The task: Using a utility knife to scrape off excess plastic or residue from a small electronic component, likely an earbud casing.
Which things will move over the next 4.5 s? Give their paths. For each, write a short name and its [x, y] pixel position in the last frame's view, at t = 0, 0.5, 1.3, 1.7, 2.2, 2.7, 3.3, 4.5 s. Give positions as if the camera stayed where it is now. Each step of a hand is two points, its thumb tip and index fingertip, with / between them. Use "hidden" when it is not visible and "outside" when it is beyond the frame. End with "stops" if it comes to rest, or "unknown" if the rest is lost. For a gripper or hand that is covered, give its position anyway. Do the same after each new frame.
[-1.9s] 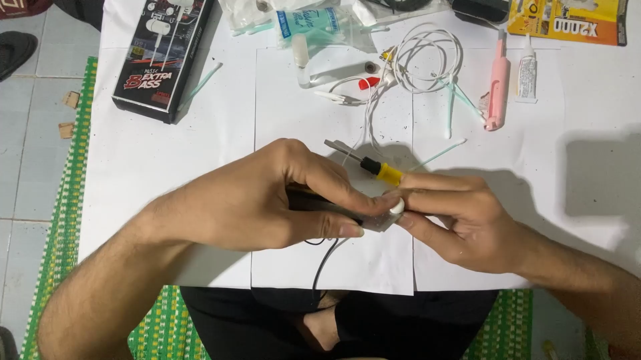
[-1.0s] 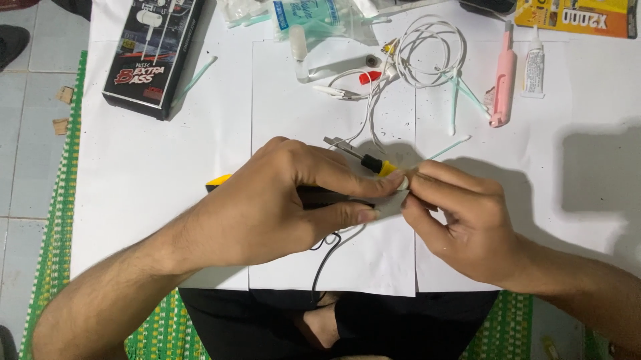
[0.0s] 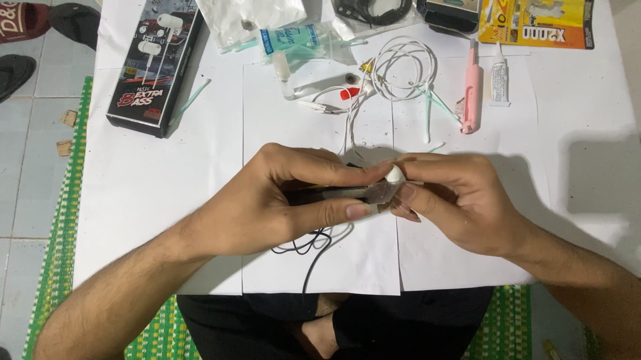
white wired earbud: [395, 175] [399, 182] [401, 180] [401, 181] [404, 181] [402, 188] [394, 192] [397, 184]
left hand: [358, 217]/[382, 181] [360, 224]/[388, 182] [362, 223]/[388, 188] [363, 224]/[390, 188] [365, 222]/[387, 196] [360, 228]/[391, 194] [344, 230]/[380, 195] [359, 220]/[387, 191]
right hand: [401, 197]/[378, 188] [406, 199]/[406, 203] [410, 192]/[395, 172] [407, 190]/[394, 168] [406, 185]/[401, 159] [406, 199]/[397, 186] [403, 210]/[378, 205] [393, 195]/[388, 191]

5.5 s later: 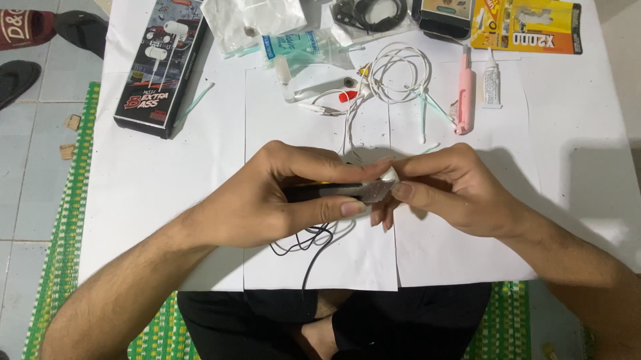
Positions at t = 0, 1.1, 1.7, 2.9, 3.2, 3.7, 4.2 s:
black and yellow utility knife: [303, 192] [307, 195] [307, 197] [308, 199] [309, 201] stops
left hand: [352, 218]/[379, 177] [355, 218]/[387, 166] [355, 219]/[386, 174] [358, 221]/[386, 177] [361, 221]/[389, 181] [361, 220]/[385, 186] [363, 221]/[387, 188]
right hand: [400, 195]/[376, 194] [403, 193]/[398, 200] [406, 198]/[399, 203] [403, 198]/[402, 204] [402, 198]/[398, 187] [403, 196]/[394, 180] [402, 195]/[392, 180]

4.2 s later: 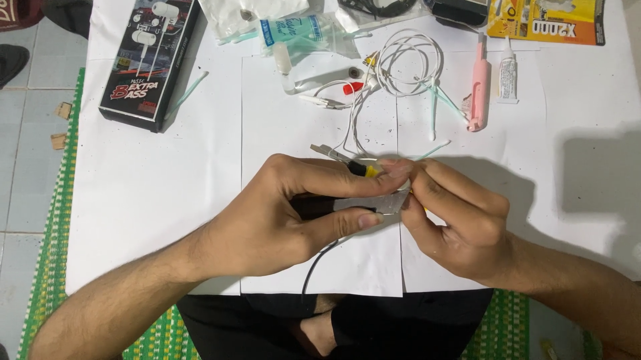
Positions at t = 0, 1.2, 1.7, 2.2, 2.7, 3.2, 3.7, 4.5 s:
left hand: [368, 229]/[395, 193] [359, 237]/[387, 211] [362, 232]/[391, 198] [368, 230]/[397, 194] [362, 235]/[387, 205] [360, 238]/[394, 197] [360, 241]/[397, 184] [359, 245]/[396, 198]
right hand: [408, 197]/[398, 182] [412, 213]/[404, 214] [409, 206]/[406, 199] [407, 203]/[400, 190] [405, 215]/[402, 216] [414, 211]/[394, 193] [415, 208]/[397, 191] [411, 218]/[393, 191]

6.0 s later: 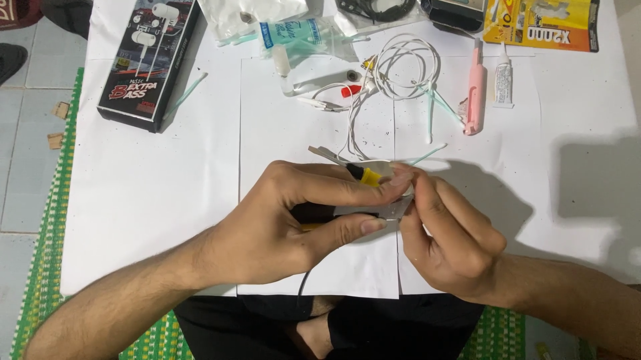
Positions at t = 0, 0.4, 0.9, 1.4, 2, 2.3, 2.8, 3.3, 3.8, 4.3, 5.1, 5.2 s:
black and yellow utility knife: [314, 213] [302, 206] [302, 209] [305, 210] [306, 213] [307, 214] [308, 217] [309, 217] [309, 221] [310, 224] [307, 218] [308, 217]
white wired earbud: [409, 190] [398, 205] [399, 215] [396, 206] [396, 213] [398, 217] [394, 219] [393, 219] [393, 227] [395, 233] [393, 218] [392, 217]
left hand: [371, 234]/[400, 197] [353, 241]/[383, 210] [350, 243]/[379, 219] [349, 243]/[385, 208] [347, 250]/[387, 213] [350, 255]/[381, 223] [348, 258]/[383, 225] [349, 259]/[387, 220] [346, 263]/[379, 236] [346, 267]/[377, 243] [346, 251]/[381, 225] [347, 248]/[381, 225]
right hand: [414, 198]/[415, 171] [400, 234]/[387, 195] [410, 234]/[385, 205] [411, 229]/[382, 197] [415, 233]/[389, 194] [416, 238]/[386, 211] [408, 238]/[378, 215] [408, 238]/[379, 215] [408, 242]/[377, 225] [412, 246]/[381, 224] [406, 237]/[378, 217] [404, 234]/[376, 214]

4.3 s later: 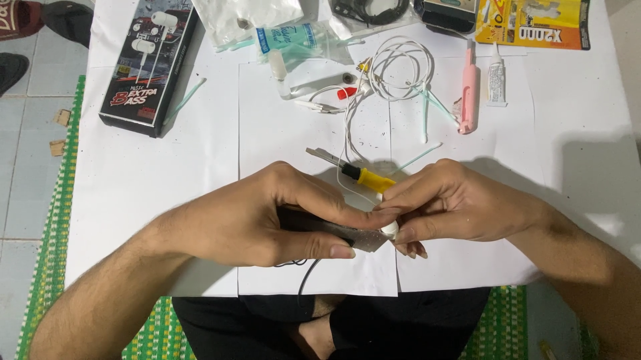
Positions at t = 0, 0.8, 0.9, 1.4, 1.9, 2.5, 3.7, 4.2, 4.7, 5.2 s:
black and yellow utility knife: [303, 221] [301, 215] [302, 214] [301, 212] [303, 210] [307, 205] [307, 206] [302, 206] [303, 210] [305, 212]
white wired earbud: [390, 229] [387, 214] [386, 213] [383, 212] [382, 207] [380, 196] [379, 193] [379, 187] [380, 195] [383, 200]
left hand: [340, 263]/[369, 238] [340, 247]/[373, 220] [341, 245]/[373, 220] [337, 243]/[371, 220] [344, 236]/[374, 215] [344, 226]/[369, 206] [344, 226]/[374, 198] [351, 238]/[379, 185] [351, 239]/[383, 192] [355, 244]/[383, 201]
right hand: [407, 242]/[376, 221] [401, 233]/[373, 214] [398, 230]/[370, 211] [397, 233]/[370, 205] [394, 226]/[368, 201] [387, 212]/[368, 197] [387, 209]/[380, 184] [390, 204]/[390, 178] [391, 208]/[394, 192] [397, 220]/[371, 196]

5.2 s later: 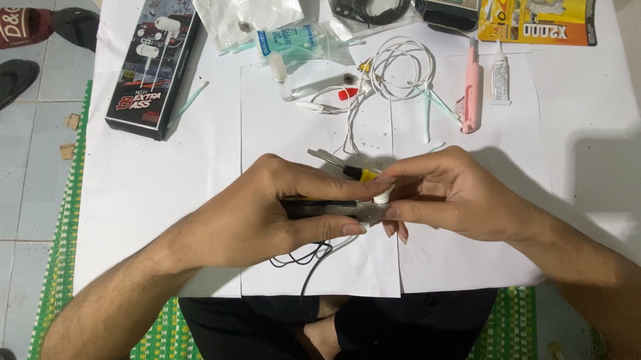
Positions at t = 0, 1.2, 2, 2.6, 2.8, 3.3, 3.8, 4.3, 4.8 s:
white wired earbud: [382, 197] [385, 199] [383, 199] [384, 202] [385, 205] [384, 213] [386, 207] [385, 211] [378, 204]
left hand: [351, 239]/[379, 196] [350, 242]/[380, 196] [349, 242]/[381, 199] [349, 242]/[373, 210] [348, 245]/[376, 210] [349, 253]/[378, 218] [348, 251]/[376, 216] [348, 253]/[374, 224] [349, 242]/[370, 214]
right hand: [396, 216]/[369, 193] [401, 216]/[372, 192] [399, 220]/[368, 190] [399, 223]/[371, 201] [401, 224]/[376, 210] [396, 236]/[372, 225] [399, 226]/[377, 211] [401, 230]/[375, 214] [391, 224]/[385, 226]

